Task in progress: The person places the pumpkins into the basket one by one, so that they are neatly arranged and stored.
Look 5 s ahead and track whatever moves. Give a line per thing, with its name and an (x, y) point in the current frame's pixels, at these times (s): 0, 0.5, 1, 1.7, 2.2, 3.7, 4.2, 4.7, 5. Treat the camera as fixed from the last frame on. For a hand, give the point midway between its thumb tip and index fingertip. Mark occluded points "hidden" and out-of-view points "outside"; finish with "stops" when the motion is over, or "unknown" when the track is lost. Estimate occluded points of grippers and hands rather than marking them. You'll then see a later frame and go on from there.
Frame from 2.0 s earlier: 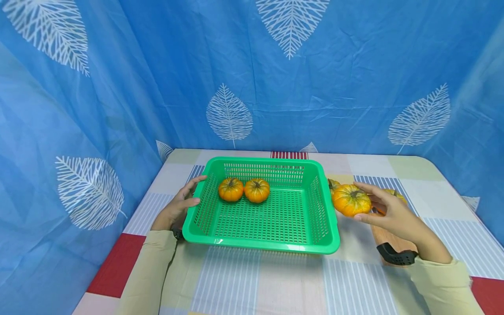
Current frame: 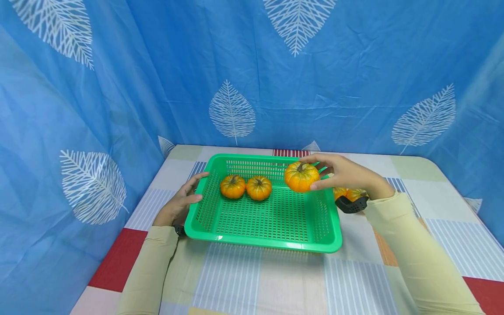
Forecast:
small orange pumpkin: (302, 177) (292, 173) (287, 176) (284, 182) (284, 188) stops
right hand: (307, 174) (298, 170) (292, 173) (287, 179) (286, 185) (291, 181) (297, 175) (309, 172) (318, 172)

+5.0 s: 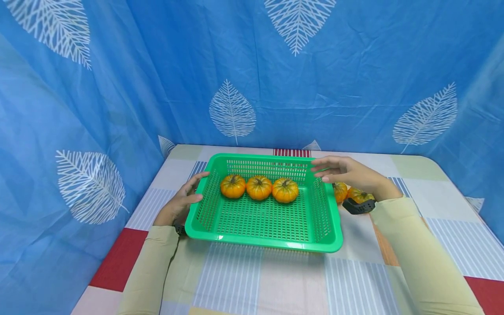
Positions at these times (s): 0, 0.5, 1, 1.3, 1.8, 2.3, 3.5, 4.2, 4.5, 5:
right hand: (319, 172) (328, 172) (347, 166) (368, 162) (393, 164) (405, 172) (401, 196) (401, 198) (401, 198) (404, 192)

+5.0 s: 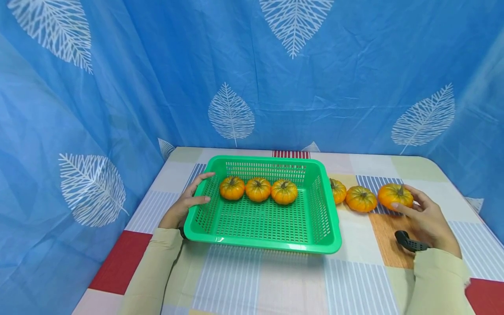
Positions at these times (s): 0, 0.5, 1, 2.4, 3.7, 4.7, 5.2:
small orange pumpkin: (395, 197) (395, 189) (388, 185) (359, 182) (326, 192) (294, 194) (279, 195)
right hand: (403, 192) (402, 185) (394, 181) (363, 180) (332, 192) (300, 192) (282, 193)

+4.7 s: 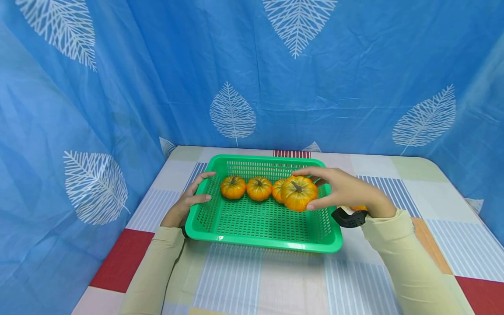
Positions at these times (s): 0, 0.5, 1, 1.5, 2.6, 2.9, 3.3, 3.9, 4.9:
small orange pumpkin: (298, 193) (283, 194) (268, 194) (258, 196) (247, 200) (244, 203) (241, 209) (240, 213) (230, 212)
right hand: (302, 192) (284, 192) (269, 192) (258, 194) (247, 197) (244, 200) (242, 206) (241, 212) (231, 209)

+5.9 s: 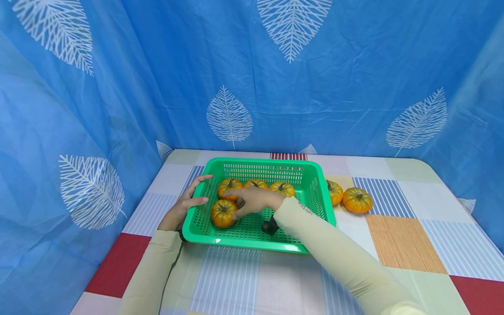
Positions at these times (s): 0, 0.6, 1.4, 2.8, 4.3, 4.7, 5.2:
right hand: (229, 207) (235, 197) (241, 179) (298, 165) (349, 175) (359, 177) (366, 182)

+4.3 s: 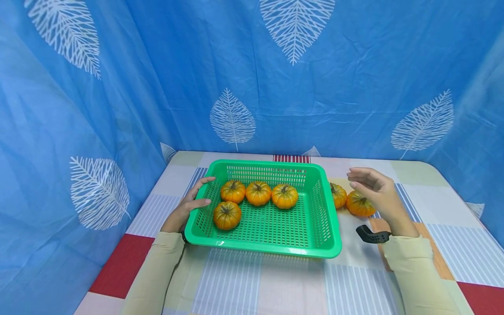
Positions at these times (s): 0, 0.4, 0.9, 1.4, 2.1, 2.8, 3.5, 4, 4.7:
small orange pumpkin: (361, 204) (361, 204) (361, 204) (361, 204) (360, 204) (361, 203) (362, 198) (362, 195) (358, 192)
right hand: (353, 177) (363, 179) (370, 184) (367, 191) (364, 200) (365, 200) (368, 194) (368, 190) (364, 188)

